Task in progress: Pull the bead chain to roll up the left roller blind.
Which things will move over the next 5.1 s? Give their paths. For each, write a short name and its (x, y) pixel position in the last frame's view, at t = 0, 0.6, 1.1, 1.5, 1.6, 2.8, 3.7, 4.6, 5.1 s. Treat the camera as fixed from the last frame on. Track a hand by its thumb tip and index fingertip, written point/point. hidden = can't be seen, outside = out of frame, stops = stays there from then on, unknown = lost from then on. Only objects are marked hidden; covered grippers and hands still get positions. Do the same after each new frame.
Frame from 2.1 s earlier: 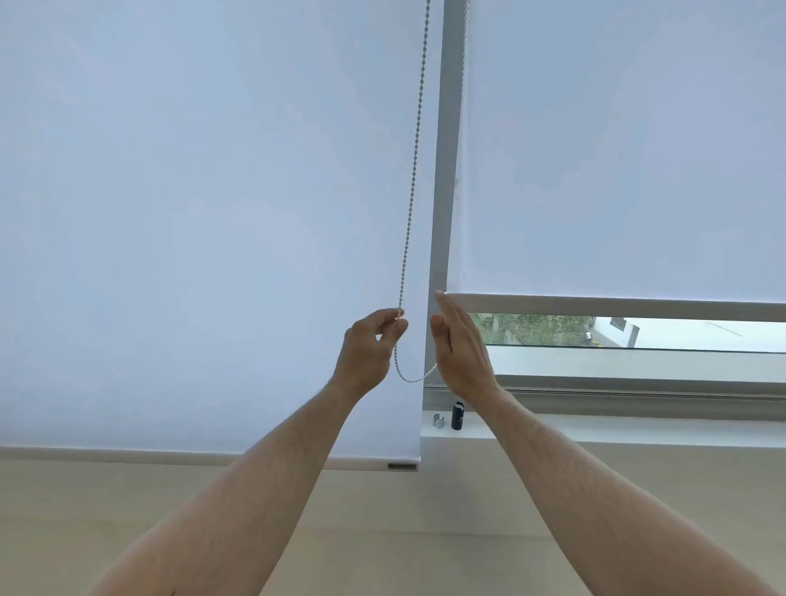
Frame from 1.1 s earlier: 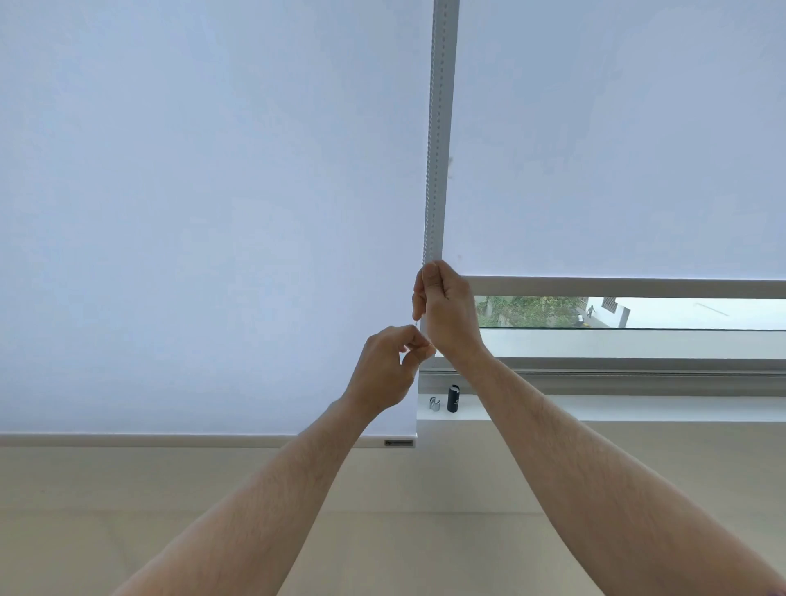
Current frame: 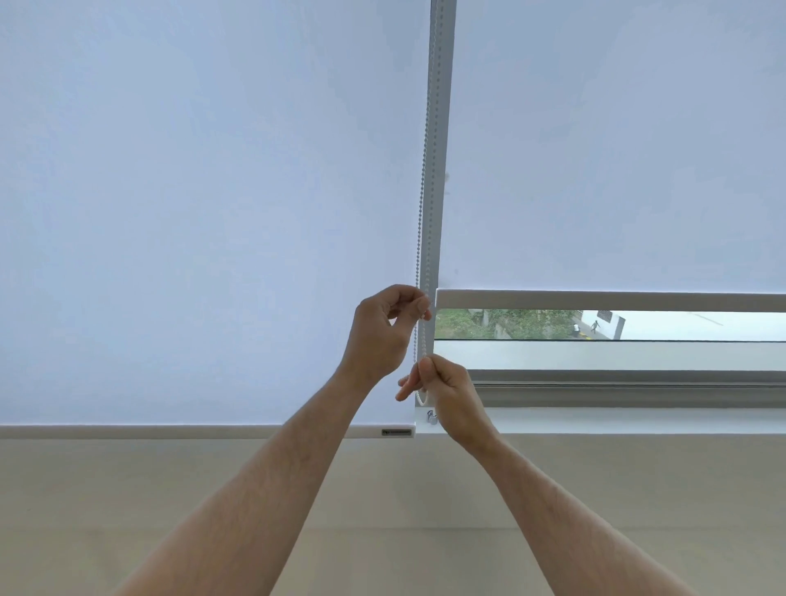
white bead chain: (425, 252) (423, 198) (433, 232) (425, 231) (427, 230) (432, 225) (424, 221) (433, 186) (427, 183)
white roller blind with labeled bottom bar: (209, 216) (209, 208) (219, 202) (219, 195) (221, 192) (221, 168) (214, 137) (184, 84) (178, 49)
left hand: (423, 300)/(429, 308) (429, 351)/(434, 358) (398, 319)/(414, 318) (425, 250)/(437, 251) (430, 261)/(438, 267) (421, 345)/(433, 358) (418, 281)/(428, 292) (415, 328)/(434, 342) (424, 221)/(441, 226)
right hand: (421, 359)/(405, 384) (431, 214)/(411, 226) (423, 262)/(409, 282) (419, 314)/(407, 338) (417, 324)/(405, 349) (431, 254)/(411, 279) (421, 349)/(401, 364) (429, 216)/(416, 242) (423, 295)/(414, 320)

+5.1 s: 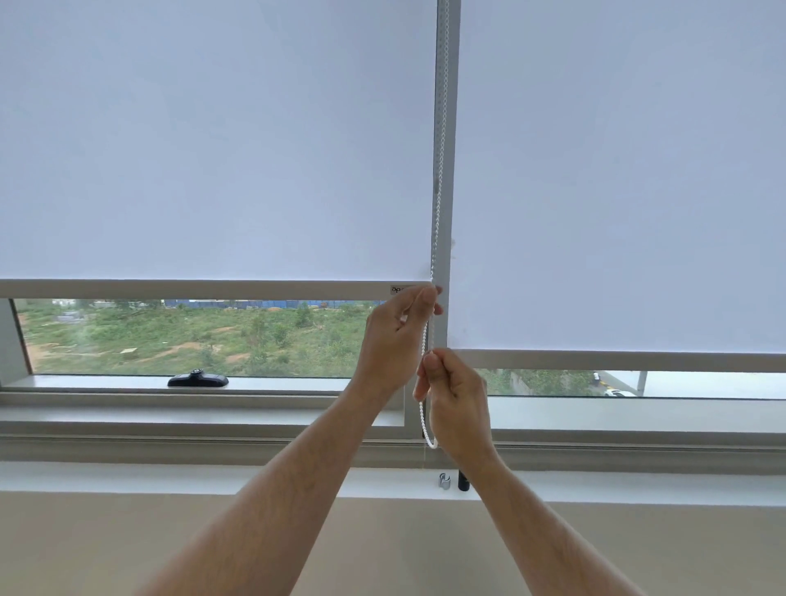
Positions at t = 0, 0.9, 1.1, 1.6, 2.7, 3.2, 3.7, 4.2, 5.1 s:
white bead chain: (434, 252) (441, 289) (441, 269) (446, 241) (453, 203) (465, 162) (441, 163) (435, 147) (445, 133)
white roller blind with labeled bottom bar: (216, 147) (202, 105) (196, 87) (193, 52) outside outside outside outside outside
left hand: (431, 289)/(447, 293) (447, 374)/(450, 387) (440, 365)/(442, 382) (386, 206)/(416, 220) (456, 257)/(450, 277) (472, 308)/(467, 325) (417, 186)/(443, 215) (442, 163)/(448, 176) (447, 239)/(446, 254)
right hand: (431, 357)/(422, 383) (436, 221)/(412, 239) (437, 228)/(421, 251) (438, 269)/(421, 298) (493, 150)/(450, 167) (467, 125)/(444, 140) (441, 198)/(429, 220) (437, 243)/(407, 273) (464, 82)/(436, 78)

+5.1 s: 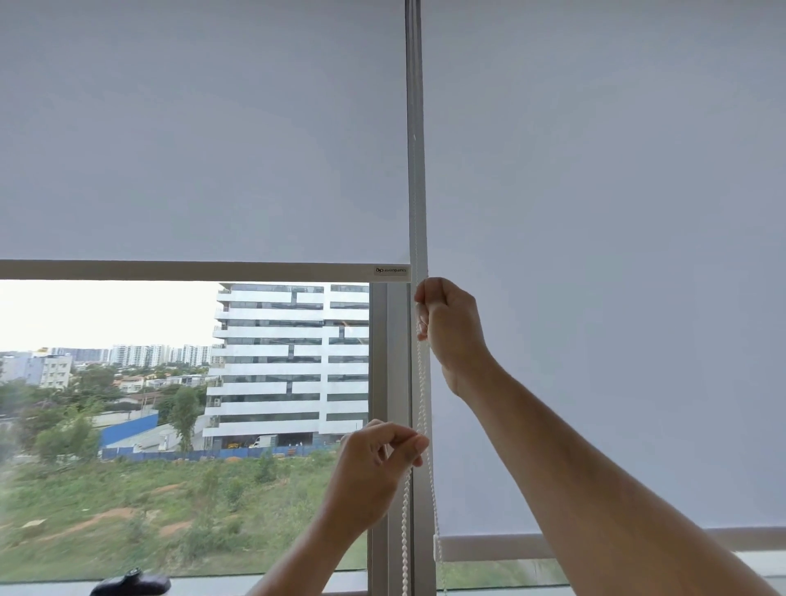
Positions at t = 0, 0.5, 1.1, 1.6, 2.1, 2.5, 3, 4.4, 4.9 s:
white bead chain: (421, 344) (415, 300) (418, 278) (433, 298) (440, 245) (425, 251) (416, 256) (426, 229) (421, 216)
white roller blind with labeled bottom bar: (204, 139) (206, 107) (193, 74) (177, 49) (179, 18) outside outside outside outside
left hand: (429, 435)/(429, 448) (410, 312)/(421, 317) (432, 289)/(440, 299) (449, 365)/(456, 379) (431, 376)/(454, 395) (421, 258)/(441, 290) (424, 281)/(435, 291) (407, 219)/(420, 250) (424, 229)/(433, 263)
right hand: (433, 304)/(412, 307) (428, 356)/(417, 388) (456, 344)/(412, 357) (436, 228)/(414, 251) (442, 262)/(423, 294) (431, 322)/(414, 356) (441, 340)/(402, 382) (423, 262)/(405, 289) (430, 293)/(394, 333)

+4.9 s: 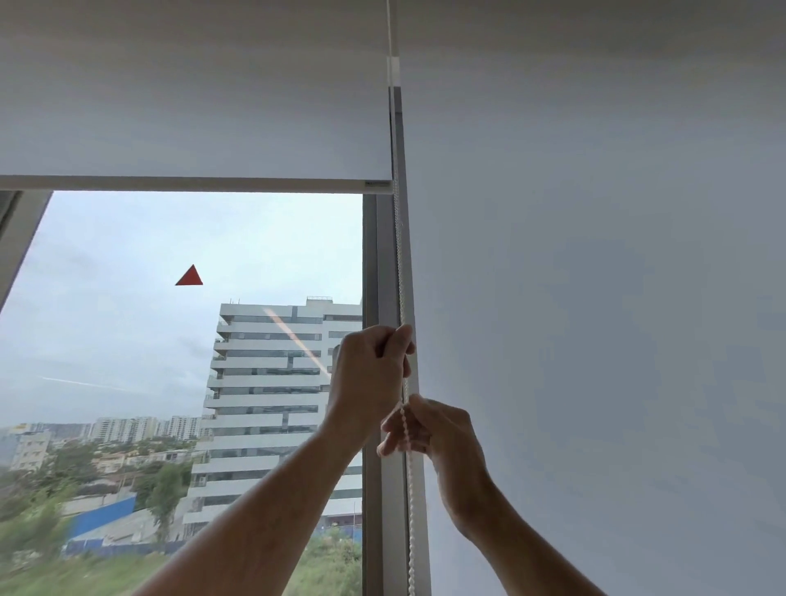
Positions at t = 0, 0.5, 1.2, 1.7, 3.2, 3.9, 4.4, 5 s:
white bead chain: (403, 313) (403, 330) (402, 287) (403, 268) (407, 277) (413, 254) (410, 270) (408, 250)
white roller blind with labeled bottom bar: (194, 96) (181, 78) (193, 52) (192, 35) outside outside outside outside
left hand: (406, 325)/(416, 356) (411, 380)/(417, 413) (358, 338)/(388, 368) (401, 280)/(412, 305) (380, 254)/(393, 281) (418, 270)/(424, 288) (419, 326)/(420, 350) (384, 299)/(393, 330)
right hand: (413, 388)/(380, 429) (414, 293)/(397, 322) (407, 309)/(390, 331) (393, 366)/(381, 399) (411, 304)/(393, 321) (448, 312)/(410, 334) (410, 232)/(398, 251) (414, 271)/(393, 284)

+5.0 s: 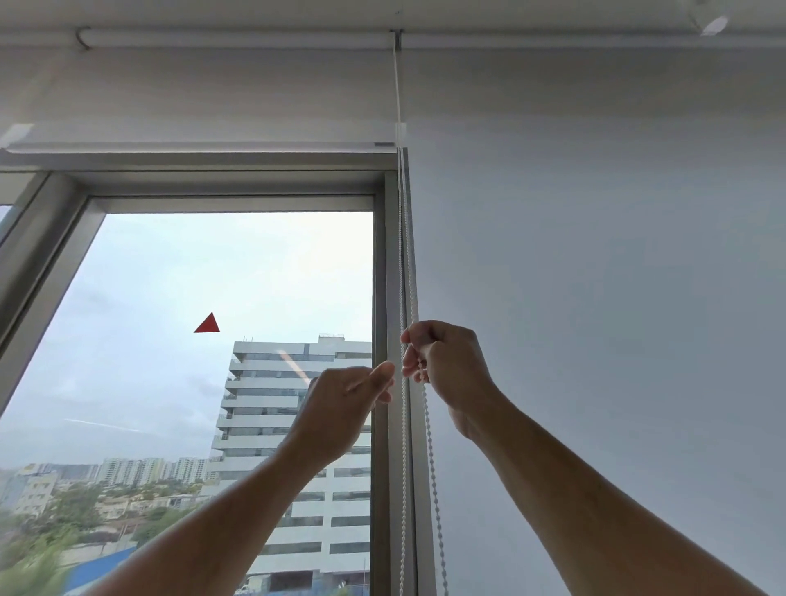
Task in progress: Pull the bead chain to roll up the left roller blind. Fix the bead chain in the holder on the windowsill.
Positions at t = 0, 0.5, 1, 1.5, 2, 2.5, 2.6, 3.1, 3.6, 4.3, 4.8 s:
white bead chain: (411, 313) (410, 341) (417, 386) (413, 438) (416, 579) outside outside outside outside outside outside
white roller blind with labeled bottom bar: (215, 98) (221, 96) (237, 122) hidden hidden hidden hidden hidden hidden hidden hidden
left hand: (389, 362)/(398, 389) (403, 316)/(414, 328) (422, 356)/(424, 361) (421, 440)/(420, 435) outside/(430, 590) outside outside outside outside outside outside
right hand: (417, 332)/(397, 346) (414, 371)/(397, 393) (407, 411)/(398, 420) (406, 480)/(402, 485) outside outside outside outside outside outside outside

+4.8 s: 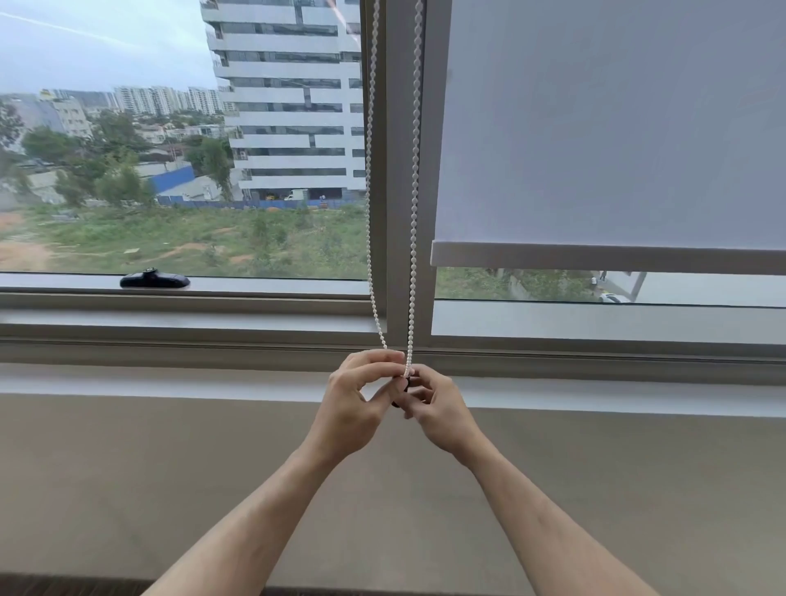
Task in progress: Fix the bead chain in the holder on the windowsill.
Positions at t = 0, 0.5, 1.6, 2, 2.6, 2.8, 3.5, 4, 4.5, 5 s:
white bead chain: (414, 215) (383, 221) (379, 220) (375, 215) (388, 211) (391, 211) (365, 224) (367, 230) (374, 230) (376, 229)
black chain holder: (402, 390) (393, 377) (374, 374) (372, 372) (365, 351) (365, 353) (357, 352) (363, 352) (361, 352) (372, 359)
small clear clip: (429, 388) (429, 388) (429, 388) (429, 388) (429, 388) (429, 388) (429, 388) (429, 388) (430, 381) (408, 335)
left hand: (402, 381)/(408, 372) (398, 379)/(406, 367) (377, 353)/(386, 352) (379, 351)/(379, 351) (383, 358)/(376, 332) (381, 363)/(376, 333) (376, 358)/(369, 332) (380, 359)/(374, 334) (377, 362)/(372, 334) (386, 364)/(380, 338)
right hand: (393, 391)/(388, 376) (383, 383)/(385, 370) (358, 373)/(370, 355) (355, 372)/(366, 358) (364, 362)/(366, 345) (359, 365)/(365, 348) (415, 385)/(416, 373) (425, 389)/(434, 381) (426, 384)/(431, 384) (407, 342)/(404, 330)

